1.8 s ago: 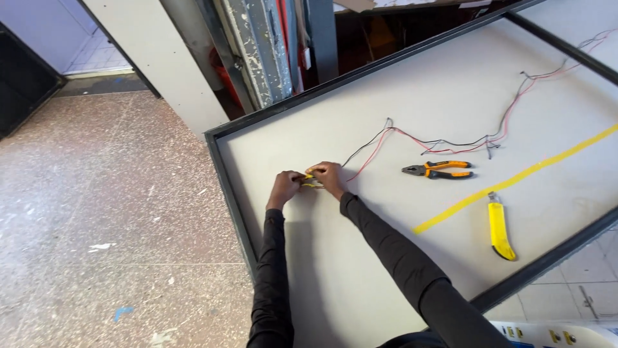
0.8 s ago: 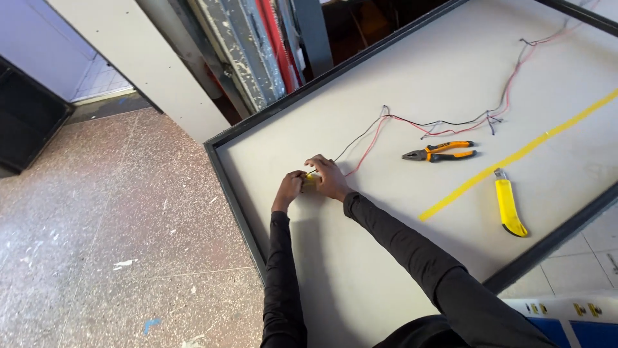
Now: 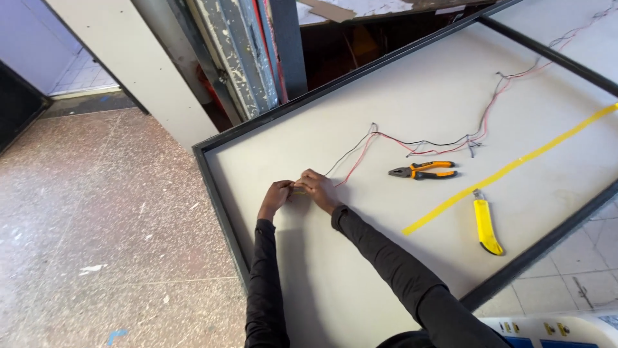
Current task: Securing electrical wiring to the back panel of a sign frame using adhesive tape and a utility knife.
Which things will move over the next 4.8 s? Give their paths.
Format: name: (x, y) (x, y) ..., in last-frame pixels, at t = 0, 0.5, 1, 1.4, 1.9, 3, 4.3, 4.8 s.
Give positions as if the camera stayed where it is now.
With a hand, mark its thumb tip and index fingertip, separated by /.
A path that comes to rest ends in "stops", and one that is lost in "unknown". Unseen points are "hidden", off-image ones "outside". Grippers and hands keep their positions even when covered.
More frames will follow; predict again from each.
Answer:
yellow utility knife: (485, 223) (485, 223) (485, 223) (485, 223) (485, 223) (485, 223) (485, 223) (478, 209)
left hand: (290, 189)/(300, 189) (296, 190)/(299, 186) (296, 189)/(303, 184) (288, 186)/(296, 190) (290, 190)/(296, 189) (290, 189)/(296, 186) (289, 193)/(297, 186) (298, 177)/(296, 181)
right hand: (296, 185)/(296, 186) (298, 178)/(301, 180) (307, 177)/(306, 164) (300, 185)/(295, 180) (296, 186)/(299, 185) (302, 181)/(299, 173) (304, 184)/(305, 187) (462, 214)/(480, 204)

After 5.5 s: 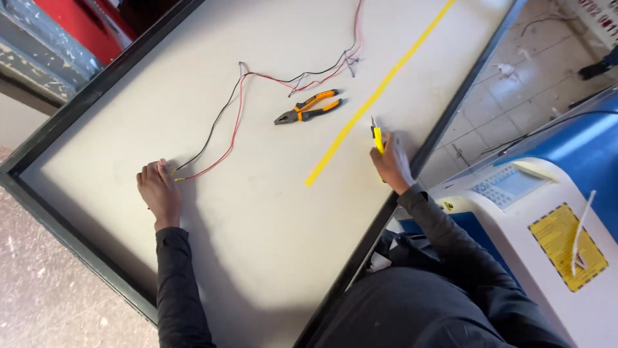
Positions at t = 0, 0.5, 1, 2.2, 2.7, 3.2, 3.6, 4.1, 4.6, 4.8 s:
long yellow tape strip: (382, 87) (382, 87) (392, 67) (391, 64) (388, 76) (414, 53) (433, 43) (423, 39) stops
short yellow tape length: hidden hidden hidden hidden hidden hidden hidden (323, 141) (328, 128) (335, 124)
left hand: (162, 162)/(166, 171) (161, 163)/(169, 169) (161, 163)/(167, 169) (163, 163)/(166, 167) (301, 179)/(292, 160) (329, 163)/(326, 161) (330, 146)/(330, 144) (303, 133)/(302, 135) (320, 134)/(317, 136) (336, 126)/(334, 122)
right hand: (369, 153)/(383, 138) (312, 188)/(315, 184) (310, 188)/(313, 188) (309, 185)/(313, 186) (319, 170)/(318, 172) (334, 156)/(332, 161) (364, 132)/(362, 119) (328, 148)/(323, 134) (346, 140)/(336, 122) (335, 128)/(331, 124)

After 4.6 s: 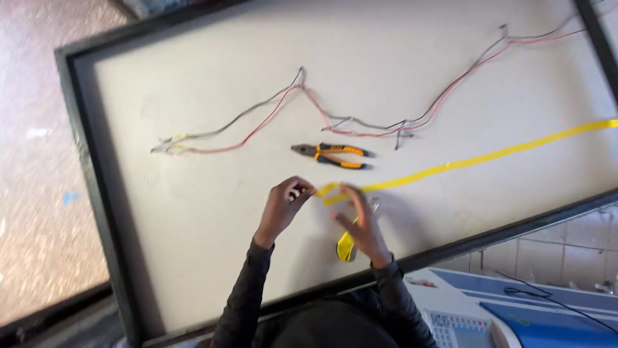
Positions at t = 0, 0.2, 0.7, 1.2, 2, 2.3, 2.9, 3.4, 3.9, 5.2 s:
orange and black pliers: (328, 155) (328, 155) (328, 155) (320, 160) (218, 218) stops
short yellow tape length: (326, 189) (334, 191) (340, 194) (363, 189) (325, 187) (328, 184) (312, 113) (316, 98) (316, 100) (295, 97)
left hand: (315, 190)/(313, 189) (333, 193)/(334, 188) (339, 194)/(339, 177) (318, 170)/(321, 149) unknown
right hand: (331, 213)/(339, 188) (330, 196)/(332, 187) (342, 199)/(346, 204) (362, 187)/(361, 194) (326, 181)/(321, 186) (331, 168)/(325, 174) (320, 95)/(314, 94) (325, 84)/(317, 85) (324, 82)/(317, 85) (290, 89)/(288, 91)

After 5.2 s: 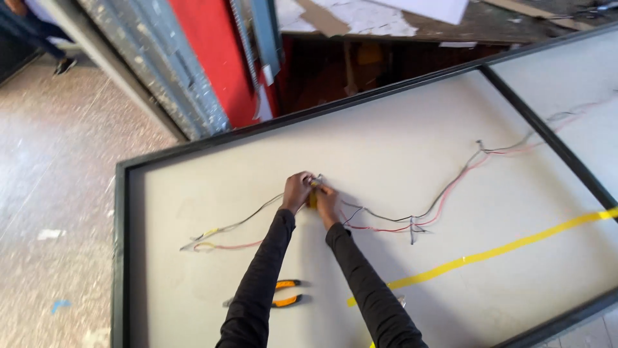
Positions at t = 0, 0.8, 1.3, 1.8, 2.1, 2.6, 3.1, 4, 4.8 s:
short yellow tape length: (314, 194) (306, 195) (310, 196) (317, 196) (320, 194) (319, 192) (318, 195) (310, 172) (310, 168)
left hand: (309, 181)/(316, 179) (303, 180)/(303, 183) (307, 179)/(307, 182) (308, 177)/(309, 179) (311, 178)/(312, 179) (312, 187)/(313, 181) (315, 186)/(318, 182) (313, 182)/(312, 179) (309, 178)/(309, 176)
right hand: (310, 188)/(307, 190) (303, 183)/(306, 186) (310, 178)/(311, 187) (310, 187)/(312, 189) (314, 185)/(315, 186) (313, 181)/(315, 184) (336, 187)/(335, 178) (312, 168)/(309, 168) (309, 164)/(310, 166)

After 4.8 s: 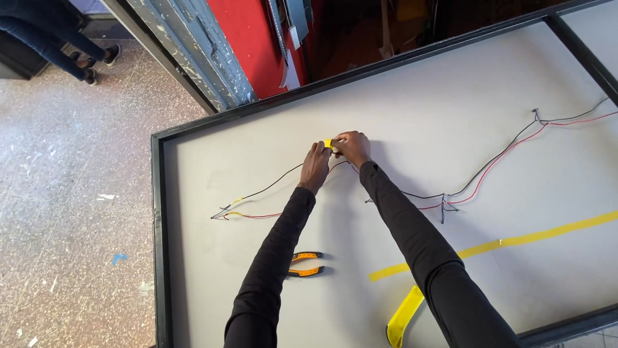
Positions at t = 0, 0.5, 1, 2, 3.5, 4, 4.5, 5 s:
short yellow tape length: (330, 145) (333, 154) (338, 153) (339, 154) (343, 145) (339, 157) (342, 153) (342, 148)
right hand: (330, 141)/(330, 143) (341, 156)/(338, 148) (334, 150)/(330, 149) (342, 155)/(342, 131) (341, 138)/(344, 130) (343, 155)/(342, 150) (344, 153)/(342, 149) (339, 143)/(338, 142)

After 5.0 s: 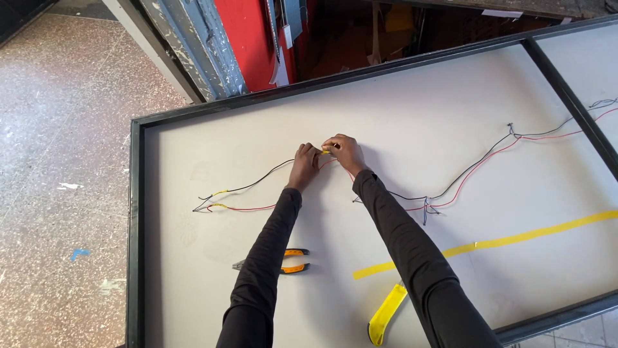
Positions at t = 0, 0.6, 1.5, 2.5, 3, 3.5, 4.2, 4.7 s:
right hand: (323, 146)/(322, 145) (320, 145)/(320, 137) (327, 153)/(324, 152) (330, 147)/(330, 139) (329, 153)/(329, 153) (330, 148)/(333, 144) (332, 160)/(333, 155) (331, 154)/(333, 152)

